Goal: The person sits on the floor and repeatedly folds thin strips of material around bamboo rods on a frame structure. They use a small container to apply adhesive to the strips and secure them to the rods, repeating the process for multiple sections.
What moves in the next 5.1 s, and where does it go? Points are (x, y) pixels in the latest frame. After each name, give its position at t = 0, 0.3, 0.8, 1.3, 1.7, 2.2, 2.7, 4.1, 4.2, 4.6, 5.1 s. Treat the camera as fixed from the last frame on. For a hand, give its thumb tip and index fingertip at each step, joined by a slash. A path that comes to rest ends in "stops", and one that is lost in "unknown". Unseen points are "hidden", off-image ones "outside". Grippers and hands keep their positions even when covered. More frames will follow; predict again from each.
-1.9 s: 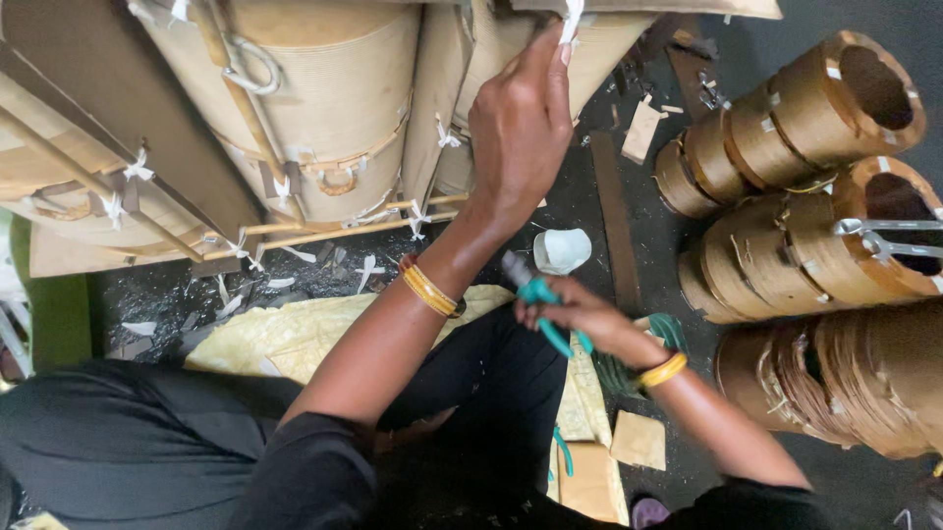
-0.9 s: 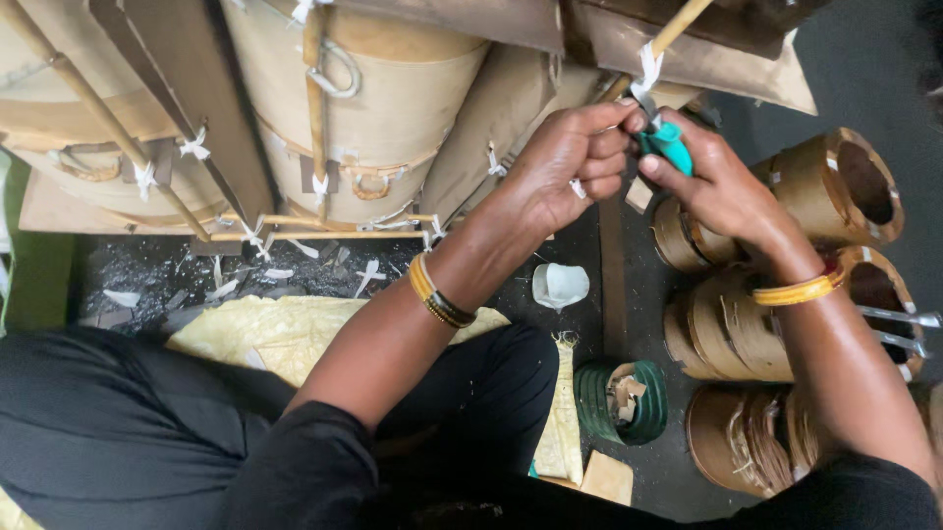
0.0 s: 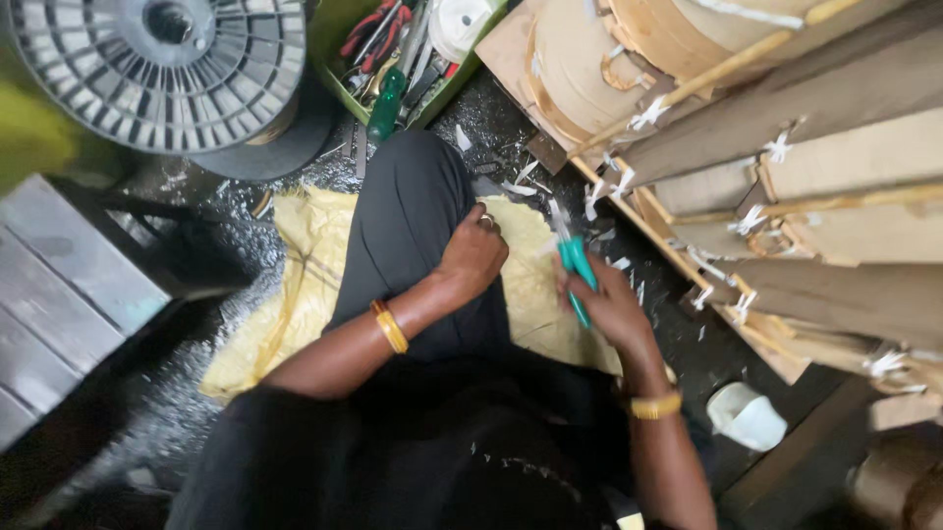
teal-handled cutting pliers: (575, 261) (340, 114) hidden hidden hidden outside stops
small piece of brown paper: outside outside outside outside (786, 471) (744, 366) (743, 356) (715, 382) (712, 380) (711, 379) (690, 376)
left hand: (501, 254)/(495, 254) (499, 281)/(499, 274) (449, 270)/(447, 251) (676, 328)/(684, 318) (717, 446)/(735, 433) (695, 359)/(725, 345) (679, 312)/(702, 306) (670, 328)/(681, 322) (668, 325)/(672, 323) (653, 325)/(670, 333) (650, 329)/(656, 337)
right hand: (568, 283)/(559, 263) (408, 163)/(431, 113) (719, 444)/(741, 439) outside (676, 436)/(690, 437) (691, 398)/(701, 388) (717, 383)/(719, 385) (683, 417)/(690, 421) (681, 418)/(687, 423) (679, 432)/(687, 421) (663, 408)/(671, 408)

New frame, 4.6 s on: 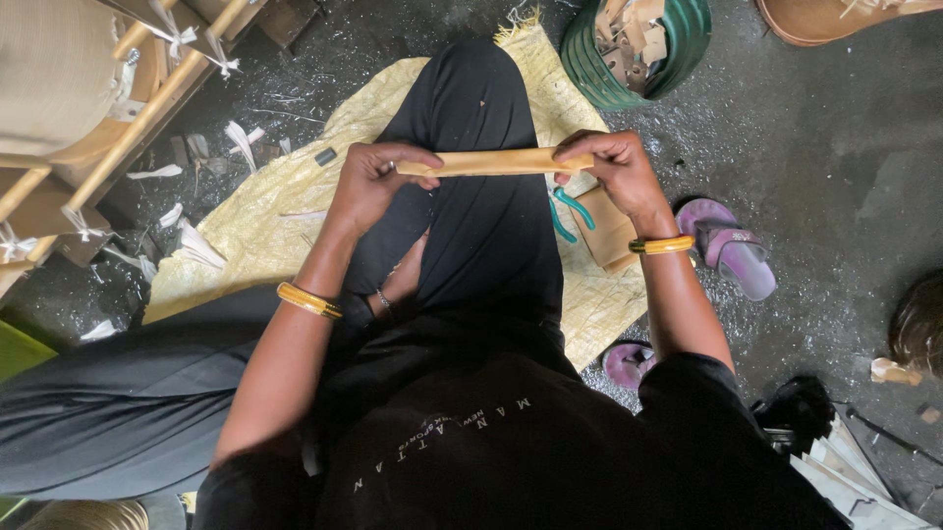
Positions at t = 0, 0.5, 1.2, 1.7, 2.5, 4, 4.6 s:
small piece of brown paper: (494, 162) (492, 168) (431, 133) (290, 201) (231, 268) (295, 82) (291, 83)
left hand: (426, 175)/(439, 159) (434, 175)/(444, 170) (374, 186)/(384, 172) (270, 258)/(280, 230) (250, 159)/(247, 133) outside (236, 36)/(218, 13)
right hand: (571, 166)/(559, 158) (545, 156)/(548, 144) (602, 24)/(581, 14) outside (312, 181)/(247, 160) (277, 64)/(262, 61) (291, 64)/(284, 76)

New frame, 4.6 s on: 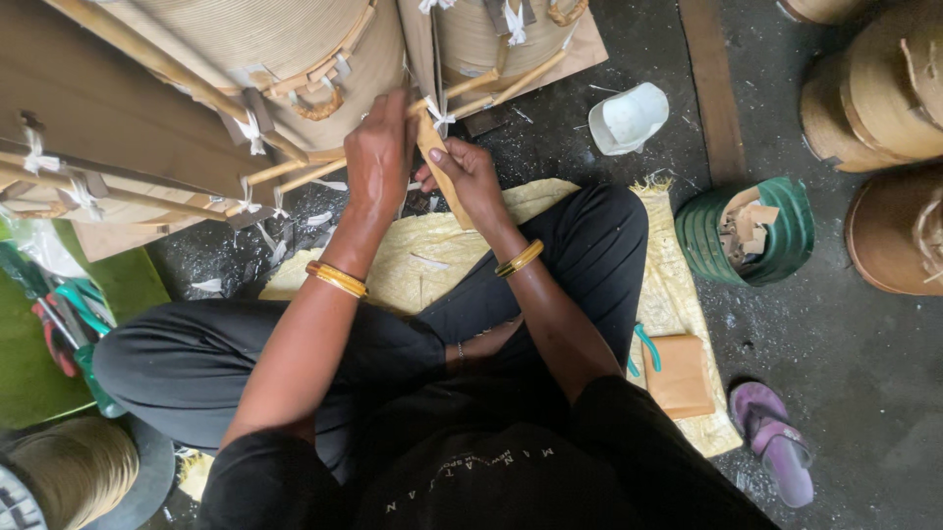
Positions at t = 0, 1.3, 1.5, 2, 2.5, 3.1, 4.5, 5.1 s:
small piece of brown paper: (439, 162) (386, 51) (394, 68) (398, 78) (414, 162) (405, 107) hidden (421, 163)
left hand: (409, 122)/(405, 105) (378, 129)/(365, 108) (409, 150)/(400, 132) (415, 129)/(421, 121) (405, 129)/(426, 137) (400, 109)/(404, 118) (412, 135)/(404, 103) (422, 135)/(437, 141)
right hand: (432, 148)/(422, 156) (410, 139)/(384, 111) (400, 129)/(381, 113) (401, 116)/(399, 108) (406, 134)/(378, 115) (410, 119)/(408, 103) (417, 110)/(421, 108) (406, 134)/(384, 119)

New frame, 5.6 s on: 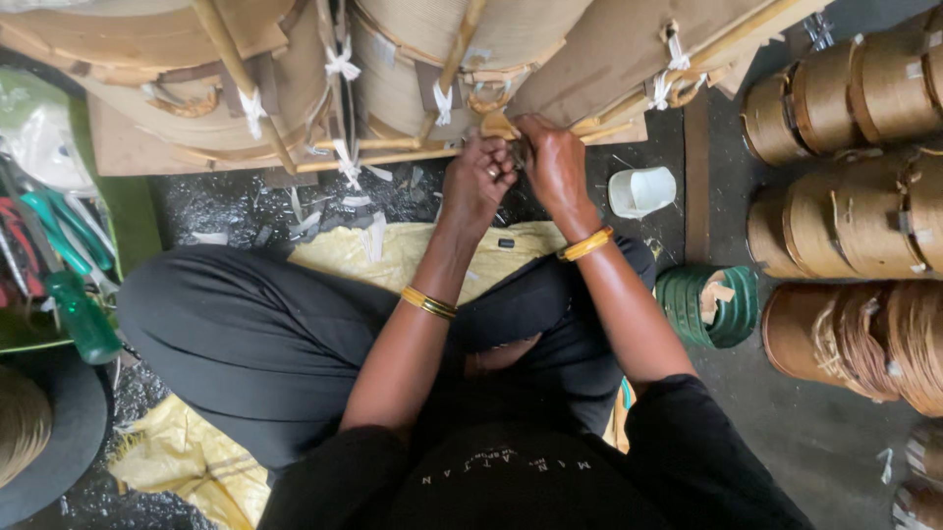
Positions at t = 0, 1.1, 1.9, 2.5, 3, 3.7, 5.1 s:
small piece of brown paper: (498, 125) hidden (499, 153) (493, 126) (483, 120) (483, 127) hidden
left hand: (475, 131)/(498, 143) (483, 150)/(482, 127) (484, 144)/(492, 157) (489, 131)/(490, 133) (478, 125)/(477, 127) (480, 132)/(479, 128) (498, 124)/(491, 124)
right hand: (523, 137)/(513, 126) (504, 147)/(509, 145) (523, 153)/(503, 139) (586, 183)/(588, 171) (628, 204)/(665, 171) (619, 201)/(642, 167) (508, 155)/(503, 141)

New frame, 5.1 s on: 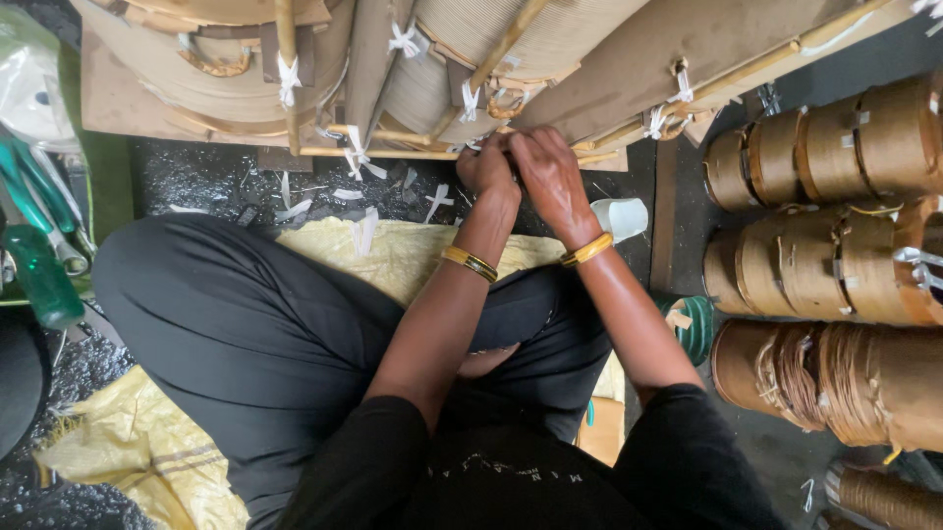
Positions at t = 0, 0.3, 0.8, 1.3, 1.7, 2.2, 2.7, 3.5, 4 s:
left hand: (499, 130)/(491, 130) (483, 135)/(488, 138) (490, 141)/(498, 159) (497, 154)/(497, 139) (491, 147)/(492, 140) (489, 149)/(488, 146) (428, 214)/(437, 205) (433, 232)/(440, 224) (420, 217)/(426, 214)
right hand: (513, 157)/(510, 143) (512, 140)/(509, 124) (519, 166)/(515, 154) (514, 155)/(511, 147) (524, 167)/(520, 141) (514, 162)/(512, 148) (530, 157)/(524, 141) (506, 195)/(507, 188) (606, 332)/(617, 318)

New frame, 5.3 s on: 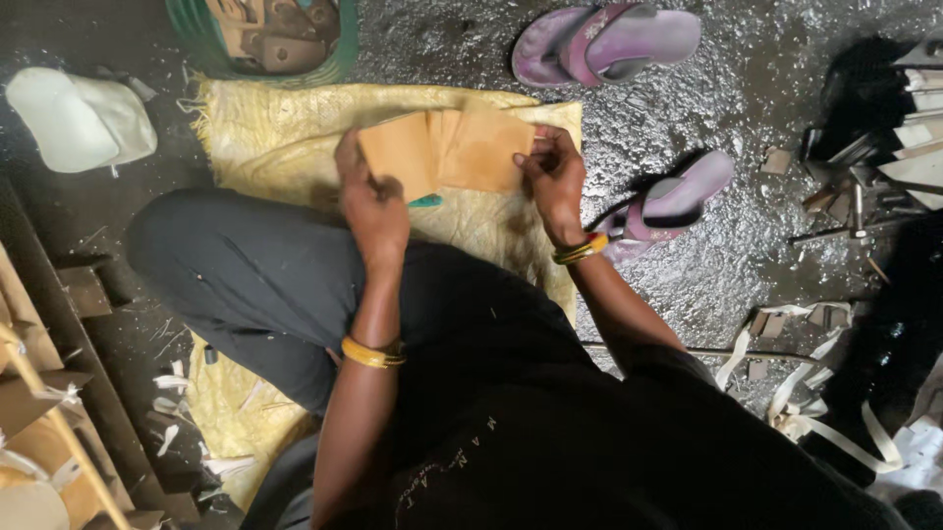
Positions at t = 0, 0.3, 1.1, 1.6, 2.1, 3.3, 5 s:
folded roll of brown paper: (413, 153) (387, 156) (406, 213) (423, 247) (426, 269) (394, 260) (329, 187)
left hand: (389, 181)/(357, 129) (359, 189)/(322, 130) (410, 182)/(438, 153) (399, 188)/(452, 174) (434, 224)/(454, 228) (354, 236)/(385, 210) (302, 243)/(265, 155)
right hand: (516, 157)/(532, 132) (549, 146)/(556, 125) (627, 150)/(582, 130) (717, 168)/(694, 181) (821, 142)/(796, 138) outside outside

